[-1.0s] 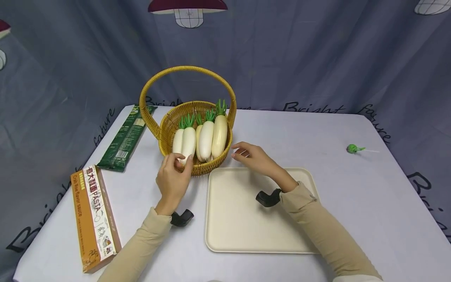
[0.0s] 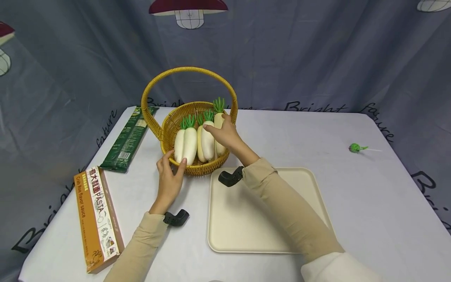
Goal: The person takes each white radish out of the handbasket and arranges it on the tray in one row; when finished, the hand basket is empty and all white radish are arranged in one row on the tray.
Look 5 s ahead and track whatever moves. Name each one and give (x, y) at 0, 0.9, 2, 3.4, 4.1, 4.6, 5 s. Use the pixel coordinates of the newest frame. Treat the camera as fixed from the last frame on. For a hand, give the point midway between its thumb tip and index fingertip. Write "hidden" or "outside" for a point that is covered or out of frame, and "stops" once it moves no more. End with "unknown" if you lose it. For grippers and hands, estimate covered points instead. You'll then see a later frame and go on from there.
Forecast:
cream-colored radish with green top: (220, 132) (215, 136) (216, 150) (221, 219) stops
right hand: (219, 119) (218, 126) (218, 143) (225, 212) (243, 164) (222, 127) (217, 129)

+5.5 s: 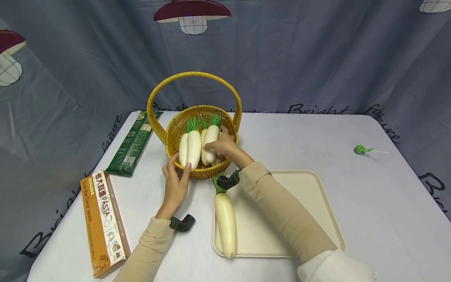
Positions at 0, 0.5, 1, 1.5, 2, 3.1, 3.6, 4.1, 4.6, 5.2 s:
white radish with green top: (211, 143) (210, 141) (211, 139) (220, 144) (240, 175) (246, 219) (245, 219) (249, 223) stops
right hand: (218, 135) (215, 133) (217, 132) (229, 138) (249, 170) (245, 220) (248, 215) (251, 216) (245, 170) (207, 143)

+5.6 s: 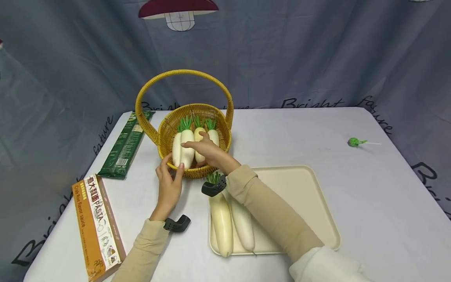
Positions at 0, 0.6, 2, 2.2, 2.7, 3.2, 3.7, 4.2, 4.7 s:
white radish with green top: (187, 147) (187, 147) (187, 146) (187, 146) (188, 145) (188, 144) (198, 146) (245, 178) (263, 201)
right hand: (196, 138) (193, 142) (191, 143) (191, 142) (191, 138) (193, 139) (207, 141) (255, 175) (274, 199)

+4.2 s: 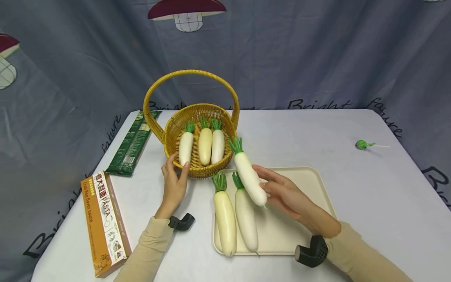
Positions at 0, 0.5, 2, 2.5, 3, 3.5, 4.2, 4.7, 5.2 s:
white radish with green top: (250, 179) (268, 201) (263, 217) stops
white radish with green top: (218, 146) (218, 146) (218, 146) (218, 146) (218, 146) (212, 149) (211, 149) stops
right hand: (260, 176) (279, 200) (266, 185) (232, 138) (217, 124) (220, 133) (221, 137) (218, 137) (209, 137)

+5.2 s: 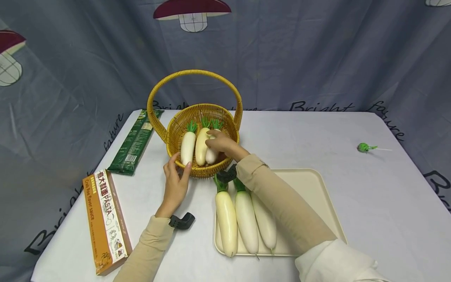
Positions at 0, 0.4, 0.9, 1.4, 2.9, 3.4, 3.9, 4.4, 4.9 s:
white radish with green top: (212, 149) (210, 146) (207, 143) (245, 167) (286, 215) (291, 212) stops
right hand: (211, 137) (209, 137) (209, 135) (246, 162) (282, 207) (287, 194) (261, 155) (235, 126) (216, 122)

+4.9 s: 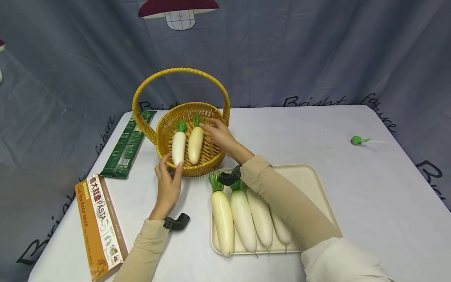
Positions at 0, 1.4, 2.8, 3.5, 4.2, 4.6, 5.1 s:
cream-colored radish with green top: (196, 145) (197, 146) (197, 144) (196, 140) (197, 138) (199, 146) (237, 168)
right hand: (208, 121) (205, 136) (194, 140) (194, 136) (198, 134) (201, 144) (243, 163)

